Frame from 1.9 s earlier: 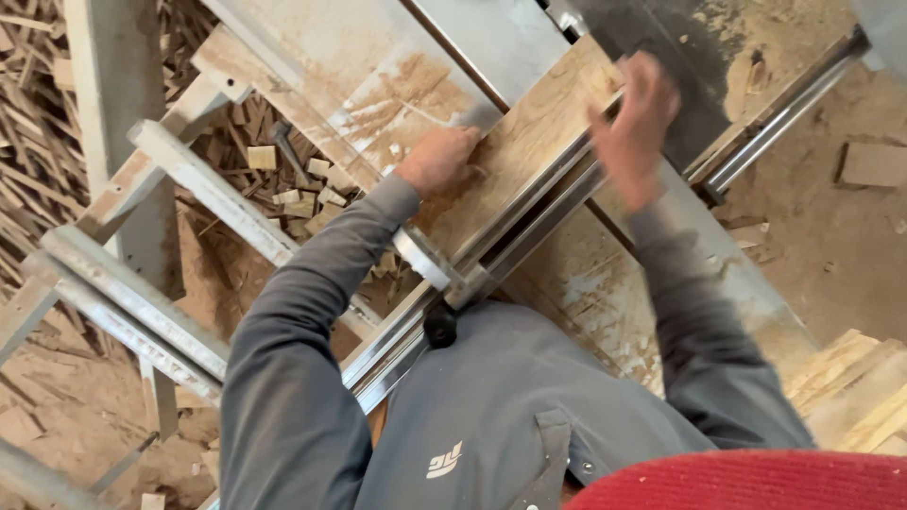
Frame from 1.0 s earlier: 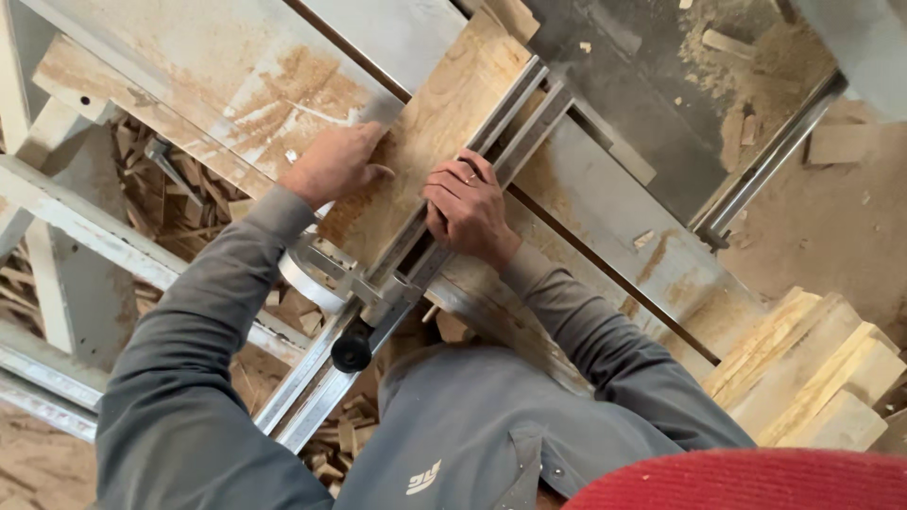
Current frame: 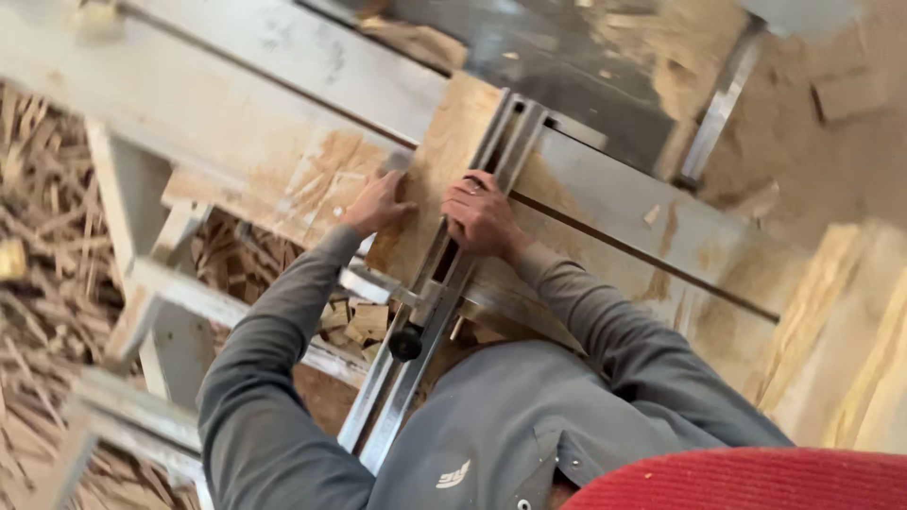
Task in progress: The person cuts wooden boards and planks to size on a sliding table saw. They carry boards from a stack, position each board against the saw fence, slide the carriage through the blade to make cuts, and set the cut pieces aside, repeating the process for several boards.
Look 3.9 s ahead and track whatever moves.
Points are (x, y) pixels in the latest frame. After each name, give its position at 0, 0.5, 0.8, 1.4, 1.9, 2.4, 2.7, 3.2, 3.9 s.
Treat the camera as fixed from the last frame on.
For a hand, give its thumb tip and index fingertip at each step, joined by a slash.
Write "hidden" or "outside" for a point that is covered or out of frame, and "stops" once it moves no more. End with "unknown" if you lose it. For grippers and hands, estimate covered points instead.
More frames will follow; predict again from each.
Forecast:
narrow wooden board: (437, 173) (402, 166) (499, 119) (664, 290) (703, 308) (708, 302) stops
wide pale wooden board: hidden hidden hidden (831, 371) (840, 377) (885, 362) (848, 306) (724, 309) (489, 121)
sliding saw carriage with metal fence: (489, 181) (483, 184) (506, 193) stops
yellow-edged wooden plank: (872, 354) (872, 354) (872, 354) outside outside outside outside stops
left hand: (418, 207)/(407, 175) (403, 165)/(404, 158) (474, 162)/(482, 155) (665, 298)/(651, 280) (681, 318)/(680, 285) (698, 353)/(704, 326) (737, 334)/(742, 270) (729, 438)/(672, 288) (436, 198)/(429, 152)
right hand: (450, 213)/(447, 212) (443, 235)/(446, 217) (662, 358)/(713, 351) (863, 383)/outside outside (807, 331)/outside (786, 387)/(901, 360) (716, 287)/(766, 245) (501, 94)/(453, 106)

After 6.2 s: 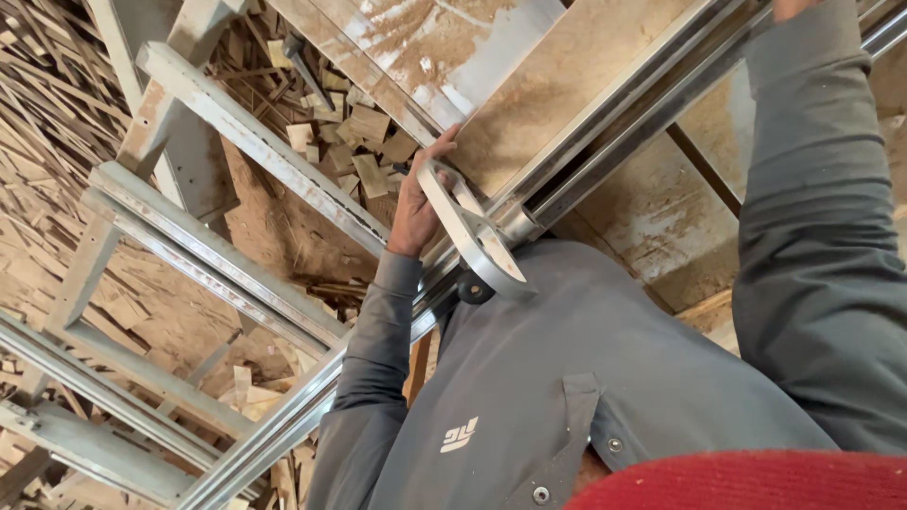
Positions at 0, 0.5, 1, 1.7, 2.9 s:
wide pale wooden board: (581, 71) (581, 69) (579, 55) (590, 45) (588, 32)
sliding saw carriage with metal fence: (638, 99) (638, 99) (638, 99) (647, 86) (652, 73)
left hand: (448, 170)/(456, 146) (449, 168)/(451, 147) (462, 99)/(465, 43) (544, 76)/outside (557, 48)/outside

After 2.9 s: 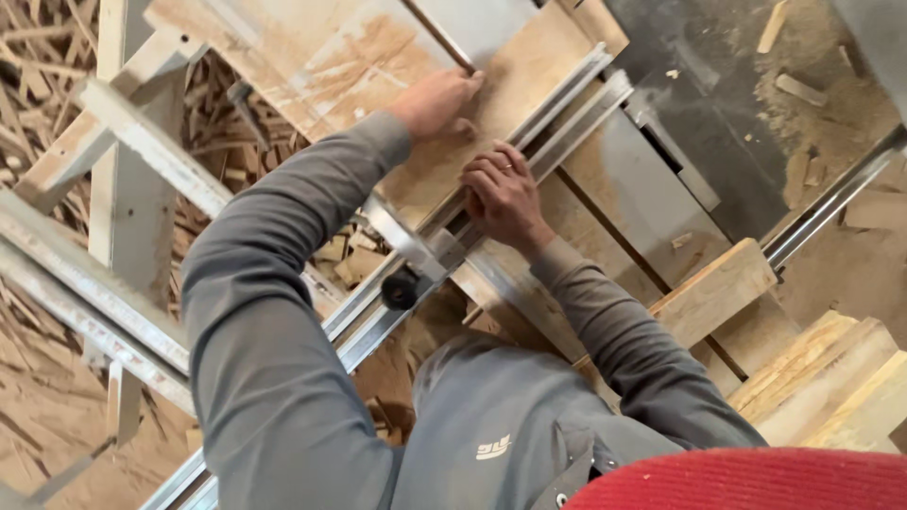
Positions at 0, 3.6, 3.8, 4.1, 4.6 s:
wide pale wooden board: (489, 116) (483, 154) (484, 137) (485, 129) (484, 129)
curved metal flip stop: (407, 238) (398, 273) (396, 258) stops
left hand: (468, 132)/(477, 72) (372, 233)/(388, 195) (381, 175)/(400, 147) (458, 141)/(452, 118) (454, 146)/(443, 129)

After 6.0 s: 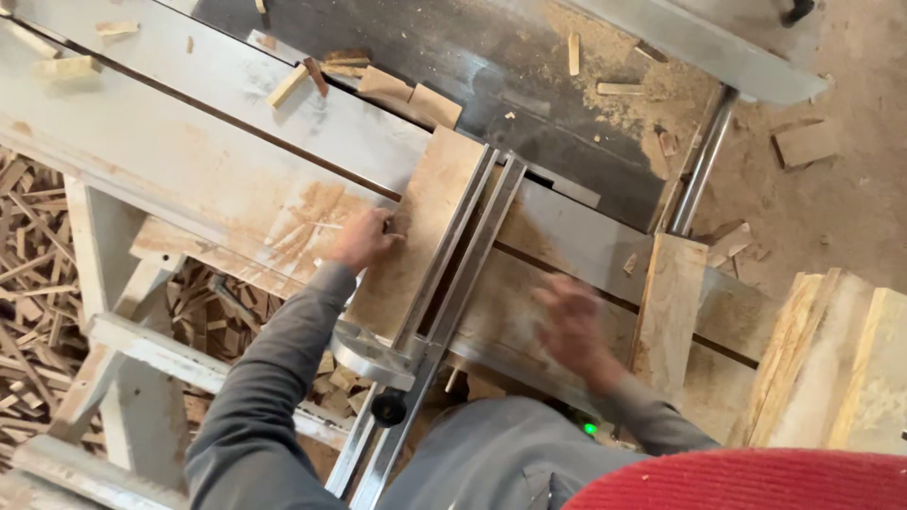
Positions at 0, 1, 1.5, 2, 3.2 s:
wide pale wooden board: (418, 231) (498, 246) (501, 249) (515, 238) (524, 250)
sliding saw carriage with metal fence: (475, 234) (561, 261) (565, 268) (580, 280) (580, 280)
left hand: (401, 239)/(392, 228) (489, 255)/(472, 240) (492, 257)/(475, 240) (498, 251)/(484, 228) (482, 317)/(476, 278)
right hand: (532, 322)/(534, 292) (526, 170)/(527, 160) (530, 172)/(532, 163) (537, 160)/(535, 143) (554, 171)/(555, 157)

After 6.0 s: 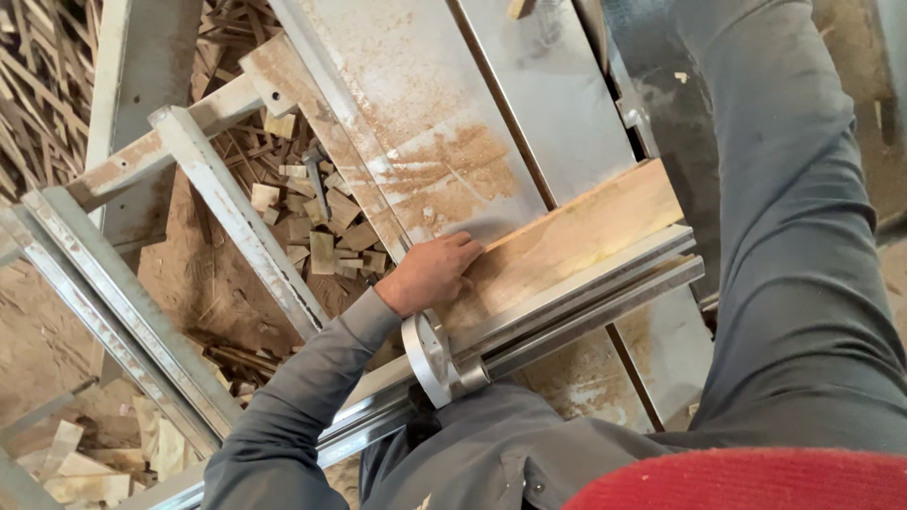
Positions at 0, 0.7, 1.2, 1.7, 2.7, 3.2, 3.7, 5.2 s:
wide pale wooden board: (560, 252) (555, 249) (572, 236) (593, 215) (557, 238) (549, 236) (550, 238) (522, 220)
sliding saw carriage with metal fence: (595, 297) (595, 297) (595, 297) (595, 297) (595, 297) (591, 289) (590, 292) (579, 271)
small wooden offcuts: hidden (736, 81) (678, 86) (318, 240) hidden hidden hidden hidden
left hand: (467, 289)/(476, 254) (466, 283)/(476, 248) (481, 266)/(487, 233) (493, 252)/(505, 226) (502, 251)/(505, 232) (492, 245)/(489, 220) (484, 241)/(482, 216) (489, 222)/(482, 199)

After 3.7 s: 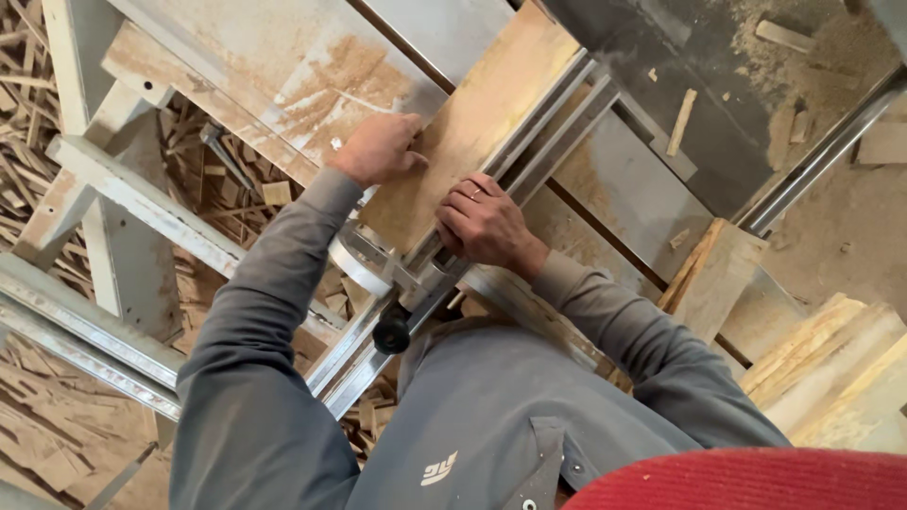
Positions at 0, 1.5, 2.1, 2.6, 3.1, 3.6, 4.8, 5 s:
narrow wooden board: (700, 300) (700, 300) (700, 300) (700, 300) (700, 300) (700, 300) (658, 369) (660, 351)
wide pale wooden board: (475, 127) (448, 127) (450, 119) outside (621, 337) (664, 314) (653, 349) (651, 330)
sliding saw carriage with metal fence: (527, 159) (512, 146) (511, 157) stops
left hand: (424, 164)/(412, 140) (419, 141)/(404, 123) (424, 135)/(411, 118) (328, 75)/(332, 14) (663, 315)/(662, 310) (710, 271)/(757, 216) (615, 252)/(685, 226) (619, 239)/(677, 202)
right hand: (439, 219)/(441, 212) (519, 36)/(544, 20) (506, 35)/(535, 19) outside (575, 423)/(590, 414) (605, 399)/(588, 371) (580, 426)/(666, 447) (597, 367)/(661, 360)

